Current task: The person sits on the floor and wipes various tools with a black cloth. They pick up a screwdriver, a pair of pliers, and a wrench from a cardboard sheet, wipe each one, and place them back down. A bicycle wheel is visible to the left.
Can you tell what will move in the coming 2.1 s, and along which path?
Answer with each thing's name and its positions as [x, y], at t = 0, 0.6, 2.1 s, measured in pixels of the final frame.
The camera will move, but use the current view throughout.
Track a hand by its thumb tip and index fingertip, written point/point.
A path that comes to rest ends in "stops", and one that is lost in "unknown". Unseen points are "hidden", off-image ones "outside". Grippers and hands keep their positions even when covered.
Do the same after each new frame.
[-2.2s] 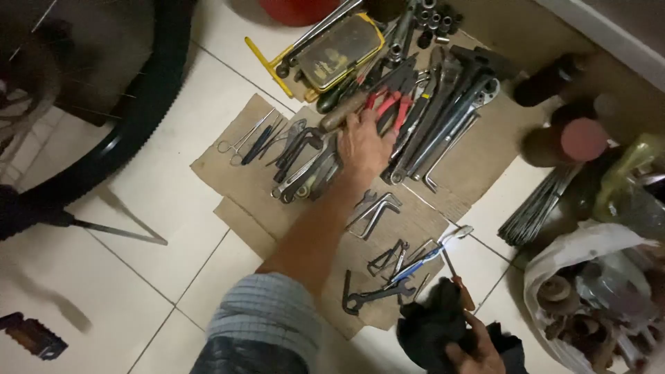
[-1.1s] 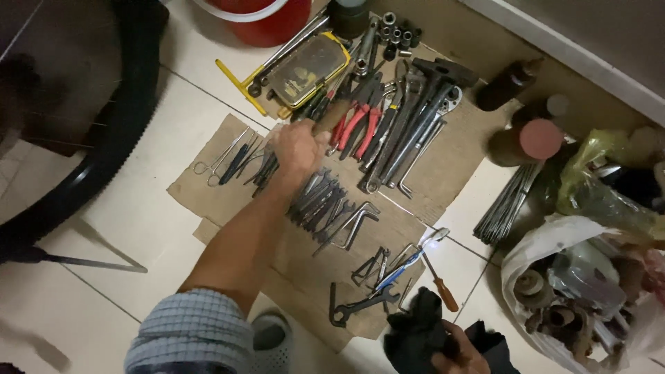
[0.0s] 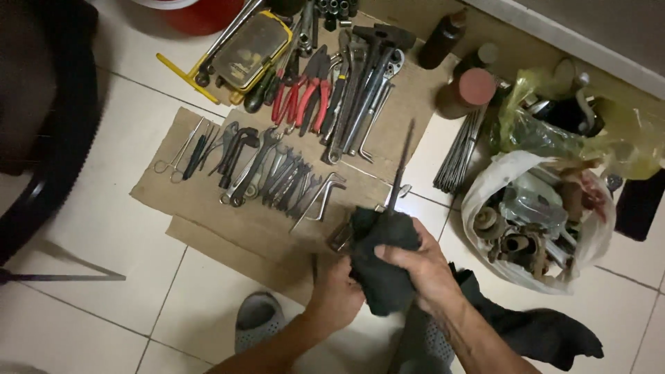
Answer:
black wiping cloth: [382, 260] [379, 301] [391, 293]
brown wooden-handled screwdriver: [394, 197] [344, 229] [364, 234]
left hand: [365, 285]/[366, 274] [350, 239]/[362, 235] [373, 251]/[380, 249]
right hand: [382, 254]/[386, 228] [380, 295]/[358, 263] [387, 302]/[395, 262]

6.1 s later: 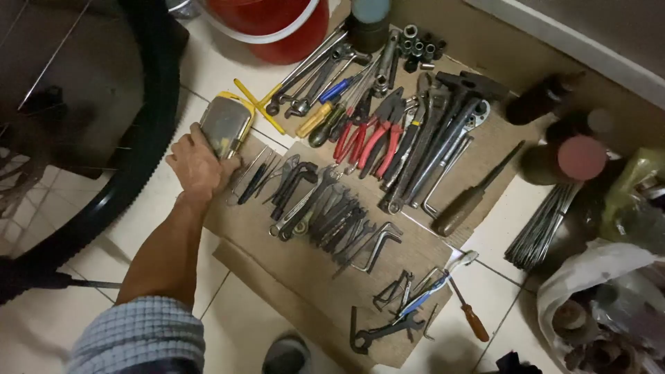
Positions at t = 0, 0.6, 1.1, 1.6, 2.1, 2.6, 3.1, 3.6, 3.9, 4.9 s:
black wiping cloth: hidden hidden outside [499, 355] [467, 320] [485, 358] [511, 330] [512, 331] [528, 320] [519, 299]
yellow case with clear lid: [226, 127] [249, 152] stops
yellow-handled screwdriver: [323, 111] [323, 111] [309, 110] [369, 196] [389, 240] [415, 295] [448, 368] [477, 331] [476, 338] [462, 306]
left hand: [243, 157]/[198, 126] [293, 143]/[284, 129] [287, 138]/[283, 137] [348, 239]/[354, 218] [432, 339]/[439, 326] [434, 366]/[443, 360] [457, 335]/[478, 349] [452, 359]/[466, 330] [445, 342]/[456, 355] [456, 330]/[450, 294]

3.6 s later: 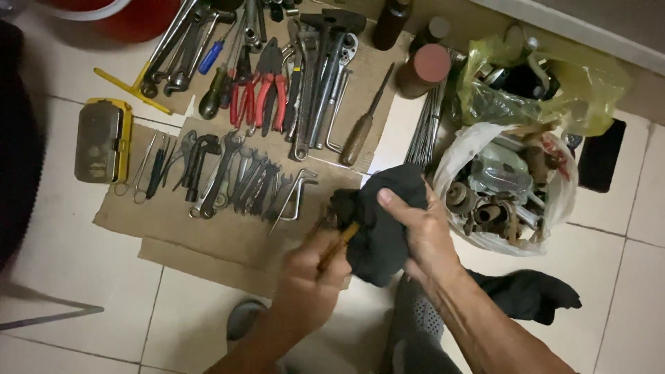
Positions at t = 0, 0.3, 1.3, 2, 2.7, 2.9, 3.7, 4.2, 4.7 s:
black wiping cloth: [380, 223] [393, 210] [378, 195] [337, 235] [366, 207] [336, 252] [361, 208] [357, 214] [339, 229]
yellow-handled screwdriver: [349, 233] [348, 238] [329, 216] [322, 209] [322, 212] [319, 213] [327, 214] stops
left hand: [343, 265]/[348, 237] [331, 253]/[345, 261] [335, 239]/[324, 212] [328, 225]/[320, 205] [316, 227]/[314, 205] [325, 225]/[315, 197] [340, 226]/[326, 203] [334, 231]/[323, 203] [336, 228]/[320, 199]
right hand: [385, 198]/[388, 185] [407, 184]/[406, 176] [376, 171]/[390, 155] [341, 203]/[342, 182] [368, 184]/[365, 163] [338, 207]/[332, 189] [354, 191]/[356, 176] [356, 201]/[354, 187] [340, 215]/[332, 199]

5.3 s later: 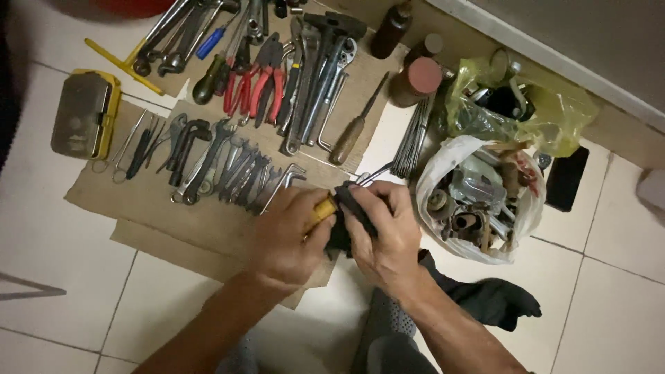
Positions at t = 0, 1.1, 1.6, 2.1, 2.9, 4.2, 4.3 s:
black wiping cloth: [347, 218] [379, 225] [397, 222] [382, 250] [386, 232] [393, 219] [398, 216]
yellow-handled screwdriver: [330, 205] [342, 202] [347, 202] [374, 221] [344, 195] [328, 215] [334, 211]
left hand: [337, 218]/[329, 193] [368, 232]/[352, 223] [343, 207]/[350, 212] [355, 252]/[359, 222] [344, 217]/[345, 187] [315, 228]/[311, 240] [317, 222]/[319, 246]
right hand: [352, 203]/[357, 187] [388, 229]/[405, 174] [404, 220]/[403, 195] [380, 236]/[388, 220] [386, 215]/[393, 177] [384, 215]/[388, 188] [390, 207]/[391, 186]

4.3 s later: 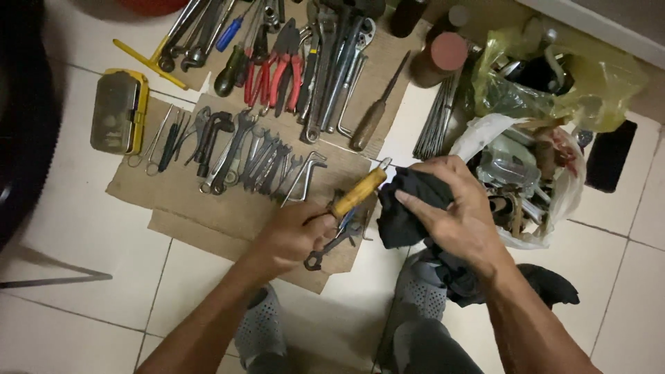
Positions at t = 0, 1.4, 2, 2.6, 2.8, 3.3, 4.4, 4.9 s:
black wiping cloth: [412, 208] [381, 193] [377, 206] [375, 198] [380, 195] [360, 215] [372, 256] [424, 268]
yellow-handled screwdriver: [345, 204] [361, 185] [364, 188] [359, 183] [359, 185] [358, 181] [327, 200] [357, 151]
left hand: [328, 215]/[330, 239] [350, 208]/[346, 202] [348, 207]/[345, 201] [348, 204]/[337, 200] [342, 204]/[334, 196] [345, 204]/[337, 181] [330, 229]/[341, 209] [363, 164]/[354, 180]
right hand: [403, 199]/[404, 177] [377, 183]/[387, 163] [367, 195]/[377, 177] [371, 184]/[380, 165] [373, 183]/[384, 165] [355, 204]/[364, 182] [374, 263]/[373, 219] [439, 247]/[425, 232]

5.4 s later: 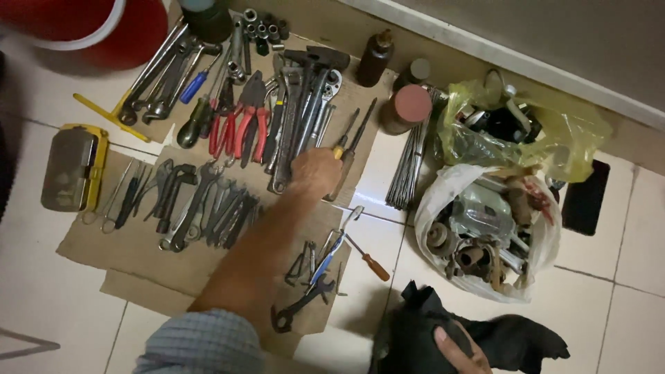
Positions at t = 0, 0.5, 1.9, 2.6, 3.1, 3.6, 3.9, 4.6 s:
black wiping cloth: [416, 335] [414, 331] hidden hidden [413, 326] [379, 345] [375, 358] [376, 373]
yellow-handled screwdriver: [339, 150] [344, 148] [358, 145] stops
long green-handled screwdriver: [204, 107] [204, 107] [201, 106] [211, 107] [284, 224] [336, 291] [344, 290] [352, 317]
left hand: [335, 161]/[324, 168] [350, 177]/[333, 151] [205, 138]/[192, 128] [203, 138]/[192, 133] [266, 291]/[281, 268] [355, 370]/[325, 366] [352, 355]/[331, 346] [353, 363]/[338, 369]

